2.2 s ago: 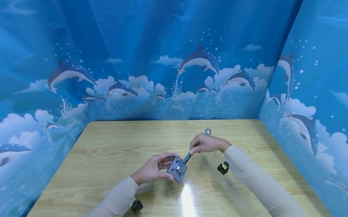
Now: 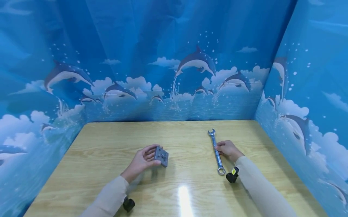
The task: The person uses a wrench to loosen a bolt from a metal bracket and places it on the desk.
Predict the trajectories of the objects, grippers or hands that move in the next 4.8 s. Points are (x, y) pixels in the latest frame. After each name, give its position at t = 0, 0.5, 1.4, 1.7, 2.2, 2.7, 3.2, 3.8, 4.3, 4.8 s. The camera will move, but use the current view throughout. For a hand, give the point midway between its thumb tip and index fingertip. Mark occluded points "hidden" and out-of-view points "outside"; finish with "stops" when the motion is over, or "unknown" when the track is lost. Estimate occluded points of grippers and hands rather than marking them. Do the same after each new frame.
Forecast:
gray square metal bracket: (162, 157) (163, 154) (162, 151) (163, 149) (172, 152) stops
silver hex bolt: (162, 157) (163, 154) (162, 151) (163, 150) (169, 153) stops
left hand: (159, 152) (161, 149) (161, 146) (162, 146) (172, 150) (175, 151) stops
right hand: (215, 148) (215, 143) (215, 140) (206, 138) (179, 149) (175, 152) (175, 152) (177, 149) (176, 154) (175, 153)

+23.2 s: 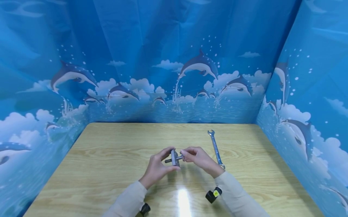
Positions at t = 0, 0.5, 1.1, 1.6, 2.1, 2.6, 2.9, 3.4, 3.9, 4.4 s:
right hand: (180, 153) (181, 160) (180, 158) (182, 159) (181, 159) (181, 157) (182, 160) (181, 159) (182, 157) (181, 160)

